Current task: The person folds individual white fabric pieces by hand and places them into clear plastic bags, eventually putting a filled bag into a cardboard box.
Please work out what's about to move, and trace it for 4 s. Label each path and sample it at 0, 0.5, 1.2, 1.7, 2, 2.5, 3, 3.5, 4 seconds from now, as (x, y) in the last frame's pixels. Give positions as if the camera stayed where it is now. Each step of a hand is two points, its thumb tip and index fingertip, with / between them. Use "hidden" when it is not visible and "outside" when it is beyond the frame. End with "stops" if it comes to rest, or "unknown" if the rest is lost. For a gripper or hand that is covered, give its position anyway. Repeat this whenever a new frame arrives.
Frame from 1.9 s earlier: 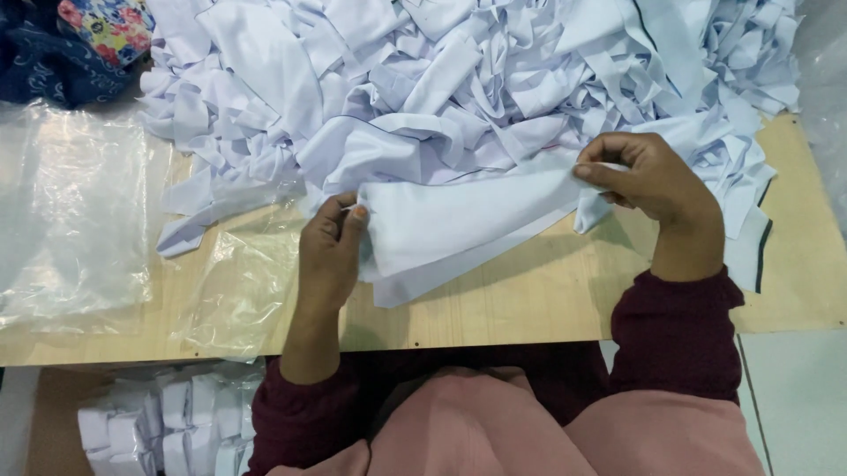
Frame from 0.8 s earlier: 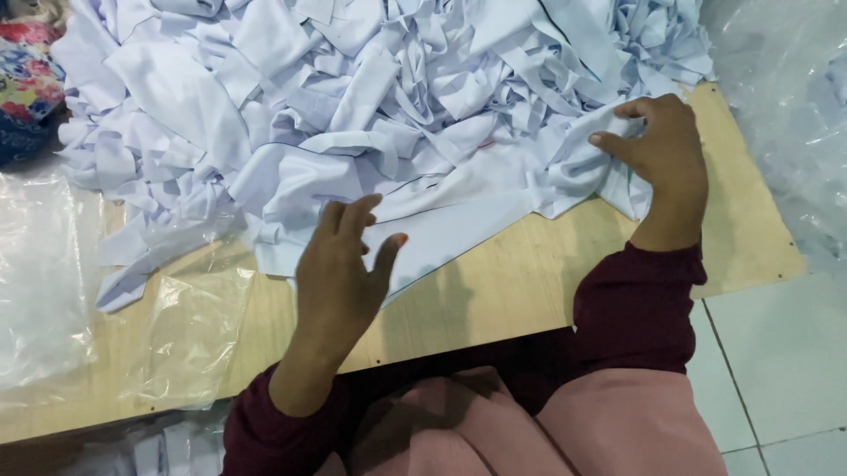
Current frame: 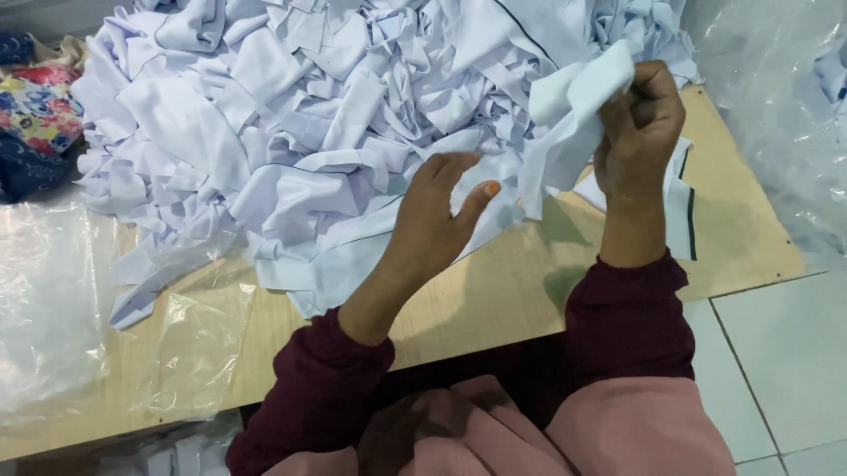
white fabric piece: (572, 116) (401, 139) (394, 246) (397, 247) (400, 247) (397, 249) (395, 258) (415, 259) (396, 265)
left hand: (495, 188)/(477, 154) (354, 125)/(336, 96) (311, 266)/(295, 228) (308, 264)/(305, 224) (319, 257)/(301, 227) (301, 259)/(300, 248) (338, 330)/(337, 330) (331, 252)/(329, 237) (332, 257)/(331, 248)
right hand: (603, 91)/(616, 86) (486, 183)/(480, 178) (491, 206)/(503, 203) (507, 201)/(513, 198) (500, 202)/(497, 199) (496, 201)/(501, 188) (492, 205)/(501, 196) (499, 158)/(494, 161) (439, 208)/(438, 189)

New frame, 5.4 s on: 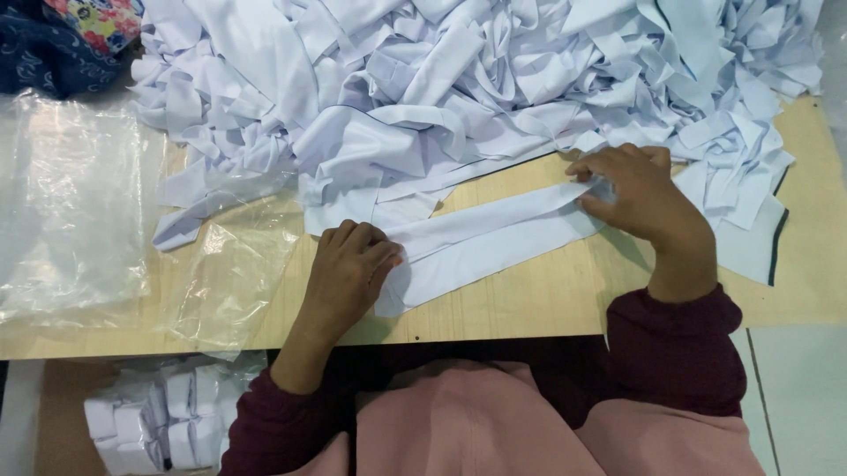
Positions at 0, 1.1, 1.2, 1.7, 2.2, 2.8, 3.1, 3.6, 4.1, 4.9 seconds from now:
white fabric piece: (490, 238) (485, 240) (483, 243) (482, 243) (478, 232) (480, 232) (483, 235) (477, 239) (475, 238) (469, 232)
left hand: (397, 256)/(396, 251) (397, 278)/(396, 260) (396, 262)/(400, 250) (413, 307)/(402, 273) (389, 256)/(390, 250) (389, 247)/(385, 250) (392, 257)/(387, 263) (399, 271)/(392, 274) (396, 268)/(392, 271) (403, 265)/(404, 263)
right hand: (582, 201)/(574, 176) (505, 263)/(501, 254) (502, 244)/(499, 236) (500, 278)/(500, 247) (495, 223)/(499, 220) (530, 243)/(533, 214) (532, 231)/(539, 222) (485, 266)/(487, 241) (473, 259)/(481, 245) (489, 258)/(492, 248)

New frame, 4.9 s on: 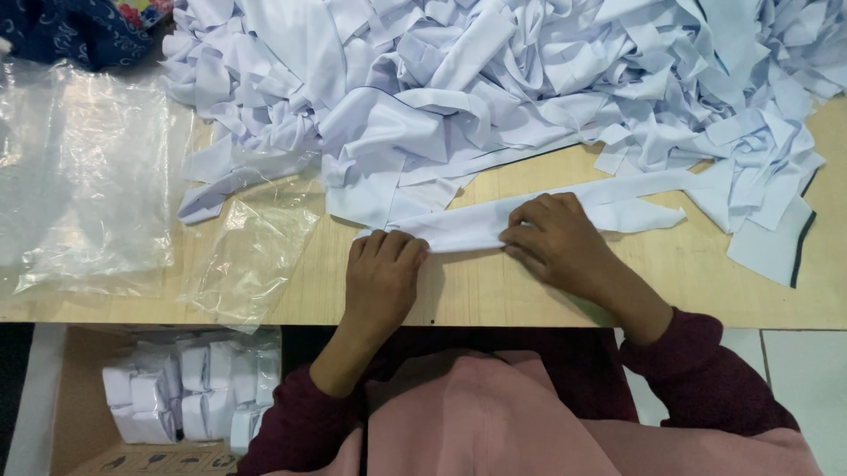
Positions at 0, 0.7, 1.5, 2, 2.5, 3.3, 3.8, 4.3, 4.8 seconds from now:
white fabric piece: (490, 222) (509, 222) (518, 224) (515, 225) (511, 218) (521, 209) (494, 220) (488, 219) (479, 218)
left hand: (422, 252)/(423, 249) (421, 261)/(415, 251) (416, 195)/(413, 196) (420, 192)/(418, 191) (421, 177)/(419, 183) (489, 293)/(486, 255) (478, 225)/(459, 191) (430, 230)/(434, 214) (429, 267)/(428, 266)
right hand: (507, 249)/(511, 239) (594, 233)/(599, 225) (643, 210)/(654, 184) (646, 209)/(652, 197) (655, 182)/(659, 196) (645, 193)/(654, 187) (567, 191)/(563, 178) (573, 222)/(563, 212) (561, 243)/(563, 239)

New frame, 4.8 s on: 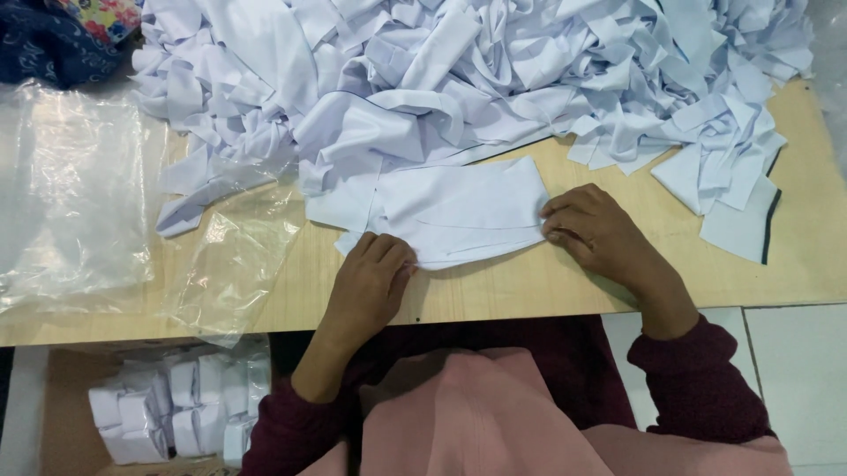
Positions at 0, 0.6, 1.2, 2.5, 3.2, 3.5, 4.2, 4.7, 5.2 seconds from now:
white fabric piece: (461, 214) (465, 204) (463, 203) (470, 205) (475, 204) (479, 203) (474, 201) (474, 204) (476, 214)
left hand: (413, 266)/(412, 265) (406, 233)/(402, 227) (401, 226)/(401, 227) (399, 215)/(415, 192) (423, 215)/(420, 217) (424, 206)/(420, 195) (407, 203)/(407, 173) (408, 205)/(419, 179) (399, 214)/(431, 182)
right hand: (542, 234)/(544, 230) (536, 205)/(542, 191) (531, 216)/(539, 212) (552, 236)/(552, 217) (556, 206)/(559, 187) (554, 205)/(553, 197) (541, 201)/(545, 178) (542, 204)/(545, 186) (552, 210)/(540, 210)

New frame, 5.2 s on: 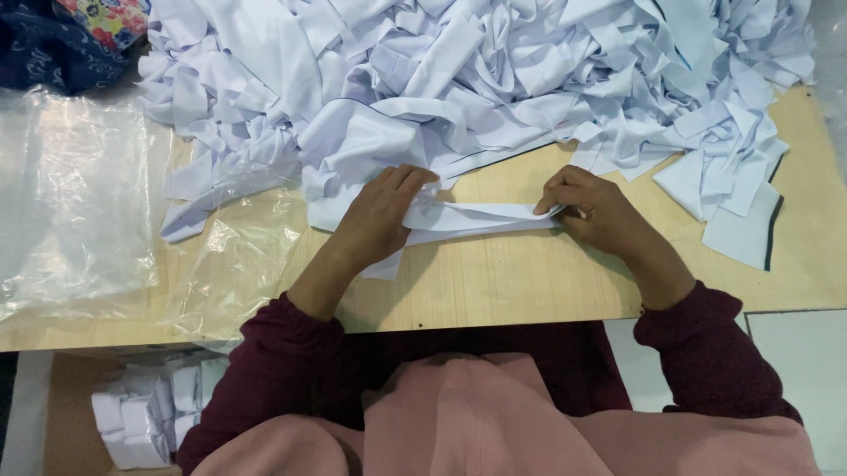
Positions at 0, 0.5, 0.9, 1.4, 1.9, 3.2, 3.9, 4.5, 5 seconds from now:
white fabric piece: (479, 218) (497, 225) (501, 219) (506, 216) (503, 216) (492, 215) (491, 212) (495, 217) (496, 215)
left hand: (402, 218)/(434, 185) (435, 237)/(454, 218) (485, 189)/(483, 180) (486, 192)/(489, 189) (477, 187)/(487, 181) (434, 192)/(442, 186) (427, 174)/(437, 169) (431, 203)/(441, 196) (433, 205)/(432, 191)
right hand: (555, 214)/(543, 214) (571, 212)/(561, 214) (572, 211)/(564, 208) (574, 210)/(561, 205) (571, 211)/(560, 204) (571, 212)/(564, 207) (571, 210)/(567, 200) (580, 204)/(567, 202) (564, 204)/(563, 195)

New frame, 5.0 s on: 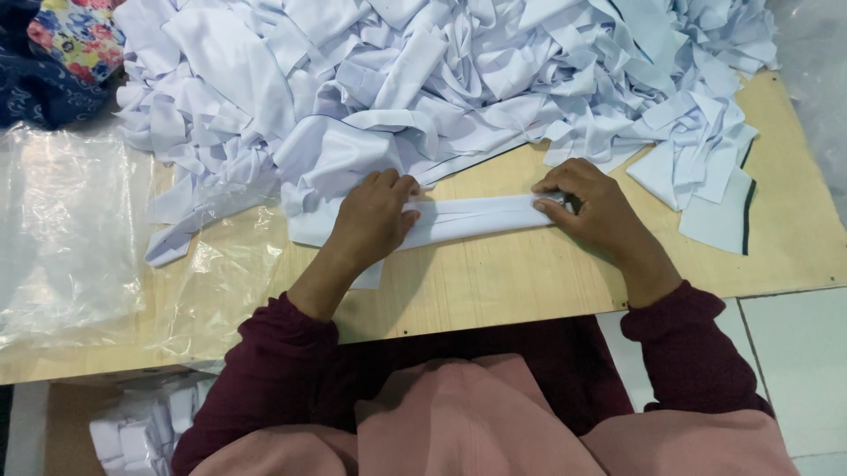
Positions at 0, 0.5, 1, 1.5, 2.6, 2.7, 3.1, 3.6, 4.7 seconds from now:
white fabric piece: (474, 218) (477, 223) (482, 228) (495, 232) (477, 268) (484, 259) (499, 240) (498, 231) (500, 207)
left hand: (412, 212)/(410, 198) (412, 230)/(419, 220) (410, 243)/(417, 247) (447, 269)/(453, 257) (451, 290)/(465, 289) (459, 284)/(468, 287) (454, 295)/(466, 286) (477, 263)/(475, 251) (489, 205)/(483, 189)
right hand: (537, 202)/(536, 194) (538, 204)/(540, 195) (557, 209)/(550, 205) (553, 202)/(547, 192) (517, 235)/(507, 228) (470, 309)/(471, 286) (476, 299)/(479, 294) (494, 255)/(508, 236) (506, 194)/(517, 169)

